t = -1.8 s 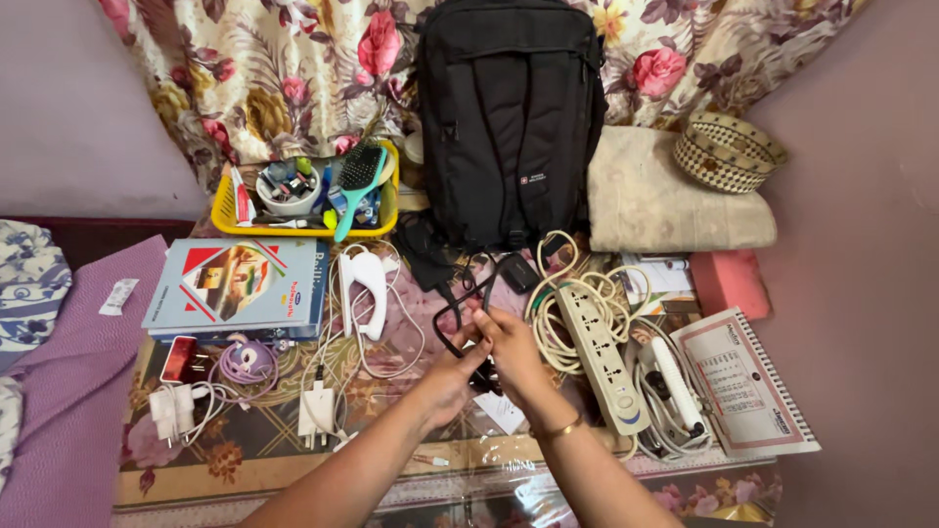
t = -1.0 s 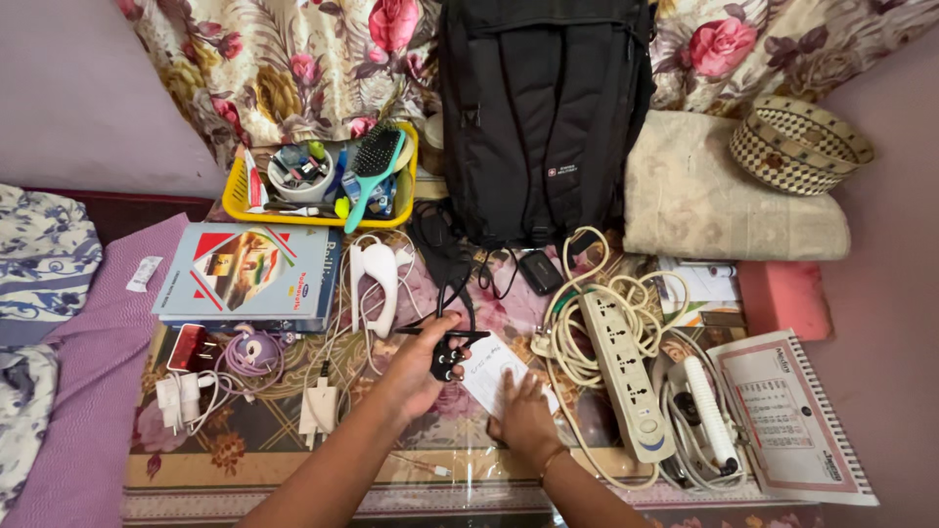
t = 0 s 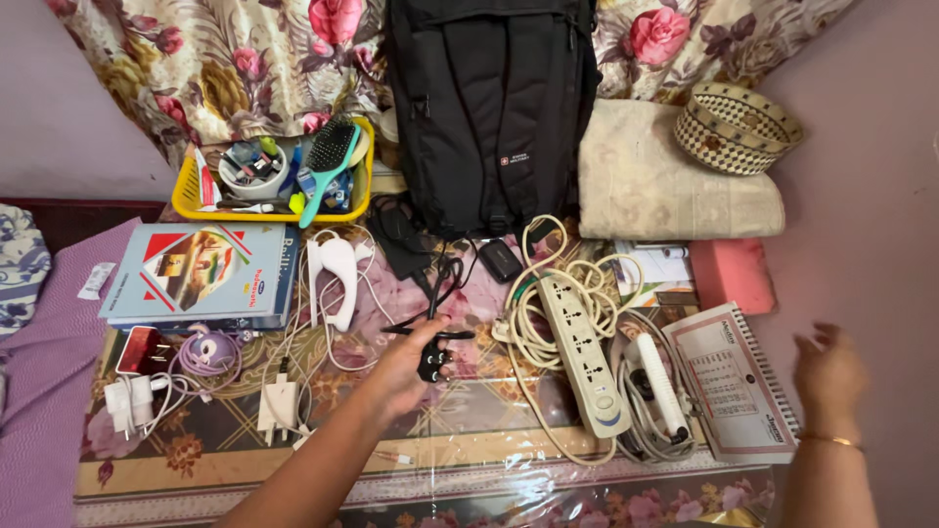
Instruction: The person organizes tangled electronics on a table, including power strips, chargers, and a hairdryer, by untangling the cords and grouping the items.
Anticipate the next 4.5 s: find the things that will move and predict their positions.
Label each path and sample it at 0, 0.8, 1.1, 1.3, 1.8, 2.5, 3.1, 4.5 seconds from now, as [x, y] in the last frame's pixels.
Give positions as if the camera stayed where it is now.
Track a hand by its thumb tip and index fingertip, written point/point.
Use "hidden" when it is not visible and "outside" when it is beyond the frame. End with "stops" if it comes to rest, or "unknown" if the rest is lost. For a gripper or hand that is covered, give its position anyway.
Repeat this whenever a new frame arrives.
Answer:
black power cable with plug: [433, 343] [462, 387] [459, 379] [468, 369] [435, 389] [421, 336] [442, 276] [417, 274]
left hand: [443, 321]/[448, 326] [475, 461]/[474, 419] [472, 454]/[473, 406] [451, 408]/[458, 392] [440, 373]/[459, 377] [443, 305]/[433, 291] [403, 193]/[400, 193] [405, 181]/[349, 178]
right hand: [798, 334]/[818, 327] [455, 402]/[447, 411] [454, 391]/[448, 394] [452, 379]/[448, 377] [425, 397]/[421, 417] [416, 397]/[433, 381] [441, 315]/[444, 319] [419, 325]/[425, 292]

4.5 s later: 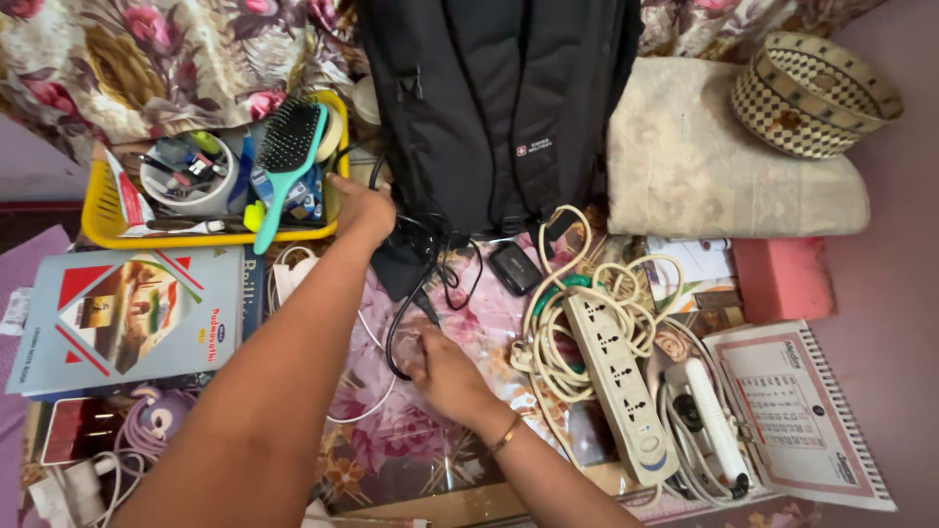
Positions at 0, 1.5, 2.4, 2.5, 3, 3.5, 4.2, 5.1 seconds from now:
black power cable with plug: [411, 293] [378, 340] stops
beige power strip with long cream cord: [621, 386] [412, 454] [416, 478] [416, 478] [414, 486] [415, 496] [397, 520] outside
left hand: [391, 177]/[321, 175] [396, 446]/[401, 441] [347, 514]/[362, 506] [341, 501]/[347, 497] [367, 490]/[365, 468] [410, 489]/[393, 439] [449, 412]/[455, 427] [447, 435]/[463, 412]
right hand: [414, 365]/[421, 320] [436, 517]/[461, 444] [467, 465]/[480, 433] [524, 443]/[549, 422] [532, 452]/[548, 444] [512, 512]/[509, 498] [468, 521]/[469, 512] [520, 380]/[514, 391]

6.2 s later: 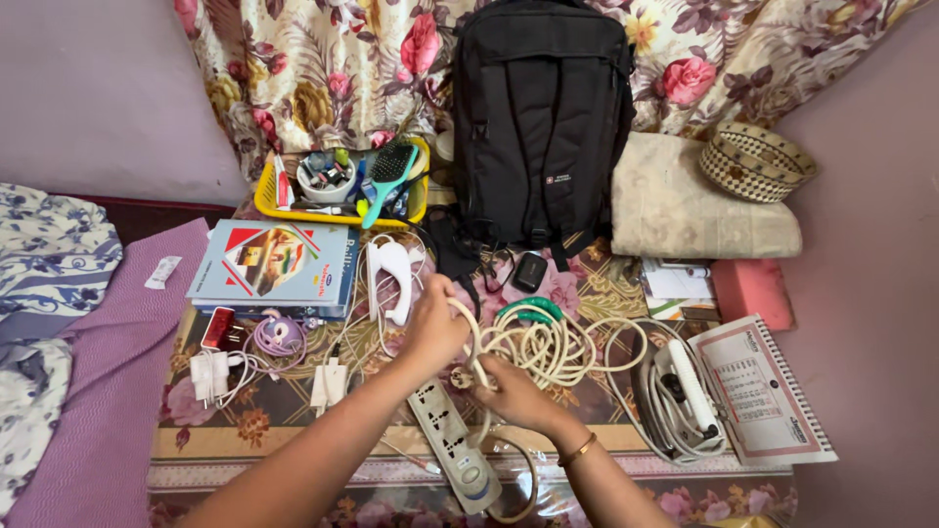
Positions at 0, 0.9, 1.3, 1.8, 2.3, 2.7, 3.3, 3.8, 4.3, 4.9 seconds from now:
beige power strip with long cream cord: [450, 440] [443, 429] [447, 434] [449, 429] [442, 432] [428, 455] [431, 452] [429, 456] [422, 447] [420, 455]
left hand: [467, 311]/[449, 291] [382, 309]/[380, 280] [519, 357]/[512, 355] [506, 340]/[483, 372] [540, 381]/[536, 377] [489, 312]/[488, 338] [478, 313]/[483, 331] [474, 330]/[480, 342] [403, 299]/[409, 304] [469, 375]/[462, 319]
right hand: [477, 387]/[473, 373] [546, 356]/[537, 342] [524, 355]/[529, 331] [513, 376]/[538, 337] [514, 347]/[533, 312] [497, 404]/[489, 389] [501, 414]/[509, 379] [528, 401]/[533, 397] [575, 342]/[567, 336] [664, 304]/[639, 297]

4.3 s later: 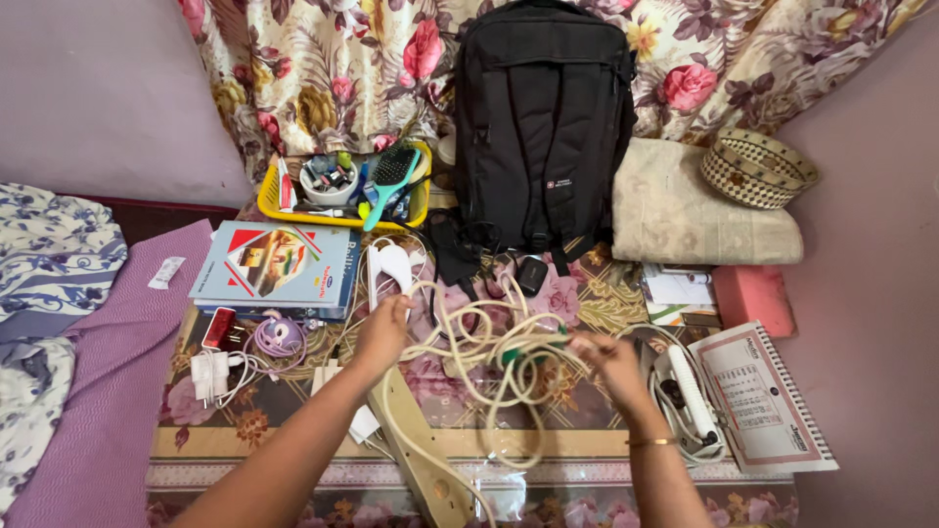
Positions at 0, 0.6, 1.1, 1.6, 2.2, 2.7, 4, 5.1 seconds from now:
left hand: [404, 301]/[410, 307] [468, 378]/[462, 322] [478, 319]/[485, 307] [489, 267]/[501, 260] [345, 241]/[350, 230] [268, 278]/[272, 275] [515, 327]/[520, 327] [349, 206]/[369, 212]
right hand: [574, 347]/[566, 341] [660, 305]/[637, 298] [682, 304]/[661, 307] [560, 376]/[560, 355] [570, 362]/[549, 346] [738, 324]/[723, 318] [634, 410]/[614, 405] [520, 404]/[499, 384]

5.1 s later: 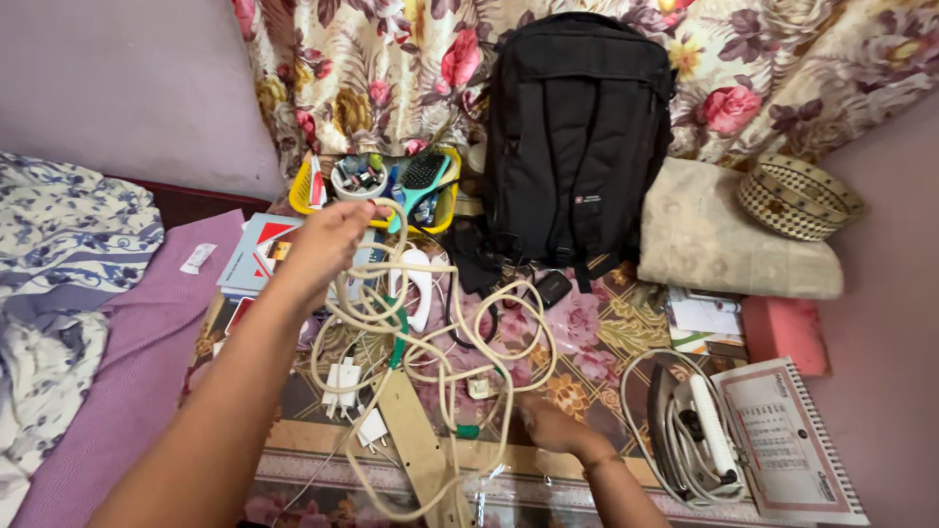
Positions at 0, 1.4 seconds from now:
left hand: [370, 206]/[389, 213] [512, 323]/[521, 302]
right hand: [525, 417]/[506, 395] [658, 331]/[646, 324]

